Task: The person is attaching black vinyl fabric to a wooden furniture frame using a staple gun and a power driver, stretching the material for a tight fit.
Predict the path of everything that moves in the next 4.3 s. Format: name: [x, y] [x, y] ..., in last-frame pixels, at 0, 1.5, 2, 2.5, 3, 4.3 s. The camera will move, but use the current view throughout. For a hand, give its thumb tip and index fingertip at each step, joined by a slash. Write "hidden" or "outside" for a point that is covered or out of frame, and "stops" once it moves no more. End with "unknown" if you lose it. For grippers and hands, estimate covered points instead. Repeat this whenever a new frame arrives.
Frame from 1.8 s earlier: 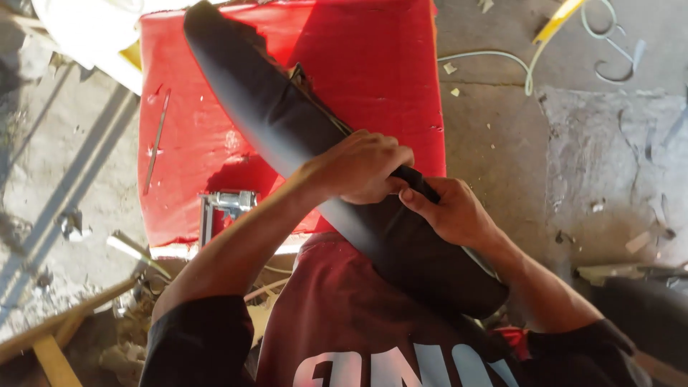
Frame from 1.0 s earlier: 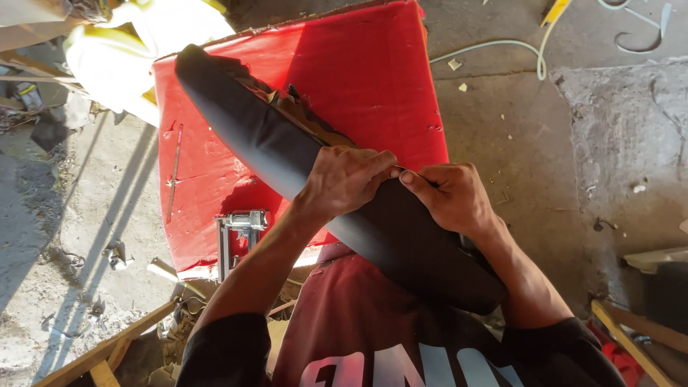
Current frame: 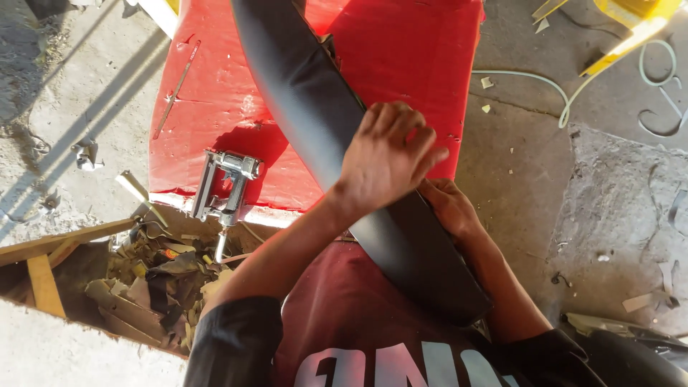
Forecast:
wooden seat panel covered in black vinyl: [349, 151] hidden hidden [294, 93] [312, 127] [317, 129]
pneumatic staple gun: [225, 183] [225, 183] [215, 176] [223, 216] [251, 267] [264, 291]

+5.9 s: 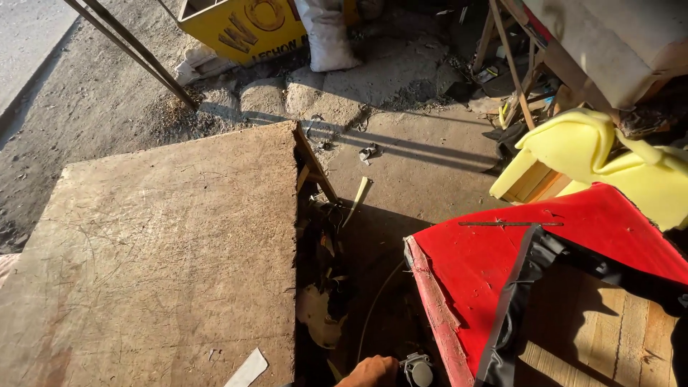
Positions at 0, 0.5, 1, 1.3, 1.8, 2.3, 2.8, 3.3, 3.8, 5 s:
pneumatic staple gun: [414, 371] [441, 300] [486, 288] [602, 296] stops
left hand: [391, 376]/[395, 376] [446, 308]/[447, 293] [497, 318]/[491, 293] [673, 318]/[681, 292] outside outside outside outside outside outside

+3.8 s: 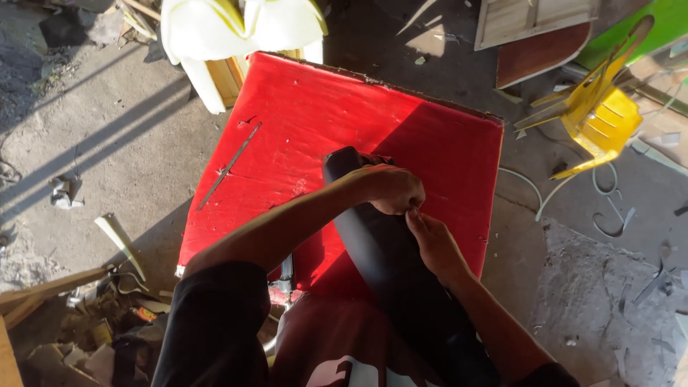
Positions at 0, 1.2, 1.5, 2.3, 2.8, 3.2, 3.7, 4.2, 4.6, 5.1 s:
wooden seat panel covered in black vinyl: [406, 263] [413, 258] [414, 269] [401, 278] [399, 286] [398, 291] [401, 291] [407, 287] [404, 295] [416, 299]
pneumatic staple gun: [284, 269] [284, 269] [284, 269] [267, 298] [255, 374] [264, 353] [296, 371] [220, 325] [238, 260] [271, 249]
left hand: [415, 210]/[406, 213] [411, 194]/[400, 198] [359, 176]/[354, 181] [286, 319]/[279, 312] outside [274, 383]/[255, 386] outside/[299, 373] [236, 356]/[224, 350] [268, 280]/[235, 262] [300, 263]/[277, 244]
right hand: [411, 210]/[411, 240] [415, 211]/[422, 244] [415, 213]/[411, 242] [375, 234]/[367, 240] [309, 302]/[321, 316] [304, 307]/[318, 317] [305, 304]/[317, 316] [355, 335]/[370, 333] [377, 380]/[380, 363] [453, 311]/[451, 312]

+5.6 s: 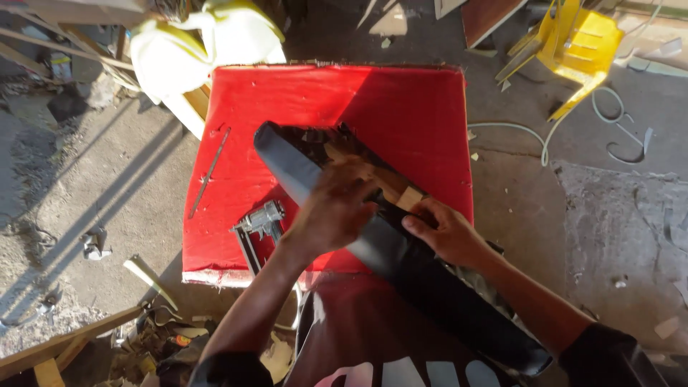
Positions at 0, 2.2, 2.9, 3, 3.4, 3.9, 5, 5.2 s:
wooden seat panel covered in black vinyl: [403, 236] [377, 195] [397, 191] [392, 193] [397, 198] [400, 202] [393, 205] [401, 202]
left hand: [376, 204]/[381, 181] [394, 212]/[405, 202] [390, 226]/[398, 216] [387, 227]/[399, 213] [393, 217]/[392, 220] [399, 216]/[383, 224] [425, 204]/[409, 213] [428, 187]/[415, 199]
right hand: [405, 220]/[411, 216] [395, 240]/[391, 225] [391, 232]/[390, 223] [387, 232]/[388, 225] [390, 235]/[394, 229] [388, 234]/[403, 235] [418, 206]/[435, 226] [432, 190]/[454, 213]

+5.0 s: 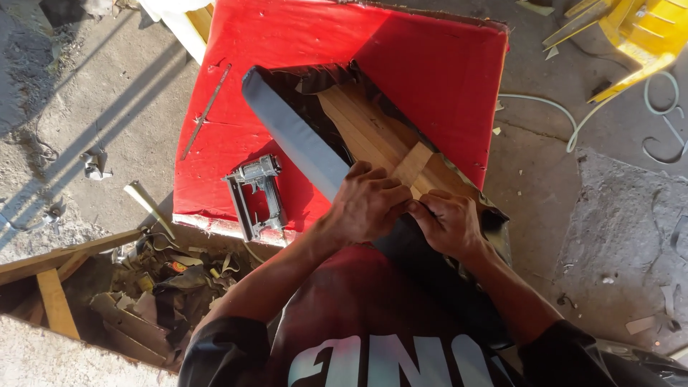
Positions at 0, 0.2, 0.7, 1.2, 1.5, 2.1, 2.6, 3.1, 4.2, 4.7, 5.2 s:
wooden seat panel covered in black vinyl: [382, 193] [392, 191] [411, 187] [387, 193] [376, 193] [382, 195] [381, 201] [378, 195] [369, 206] [367, 203] [369, 200]
pneumatic staple gun: [256, 193] [256, 193] [256, 193] [256, 191] [253, 193] [259, 303] [296, 292] [313, 309] [265, 186] [258, 178] [258, 178]
left hand: [416, 200]/[397, 206] [424, 180]/[407, 191] [395, 140]/[403, 139] [294, 195]/[257, 189] [279, 210]/[249, 192] [281, 329]/[279, 329] [306, 321]/[300, 318] [318, 334]/[311, 328] [288, 206]/[268, 181] [365, 168]/[380, 127] [372, 156]/[372, 159]
right hand: [409, 199]/[424, 222] [429, 182]/[448, 209] [436, 175]/[457, 202] [406, 200]/[431, 223] [374, 218]/[397, 240] [324, 243]/[339, 256] [320, 247]/[336, 259] [320, 245]/[337, 258] [411, 186]/[408, 205] [388, 166]/[385, 171] [368, 161]/[380, 185]

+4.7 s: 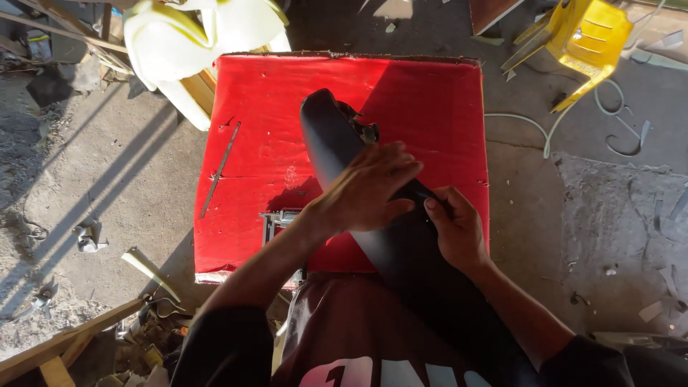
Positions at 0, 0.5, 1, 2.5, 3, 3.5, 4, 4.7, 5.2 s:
wooden seat panel covered in black vinyl: [414, 236] [415, 233] [407, 217] [418, 238] [417, 233] [409, 240] [406, 242] [409, 238] [370, 238]
pneumatic staple gun: [279, 228] [279, 228] [279, 228] [295, 318] [306, 338] [322, 301] [330, 318] [339, 328] [282, 376]
left hand: [410, 205]/[419, 166] [410, 193]/[411, 196] [417, 186]/[420, 189] [307, 337]/[305, 345] [323, 371]/[322, 372] [327, 337]/[324, 335] [337, 356]/[334, 355] [343, 367]/[339, 364] outside
right hand: [429, 200]/[425, 204] [408, 198]/[421, 218] [415, 199]/[429, 221] [364, 246]/[393, 259] [350, 264]/[369, 278] [338, 275]/[348, 283] [331, 273]/[348, 284] [334, 273]/[349, 283] [355, 284]/[365, 274]

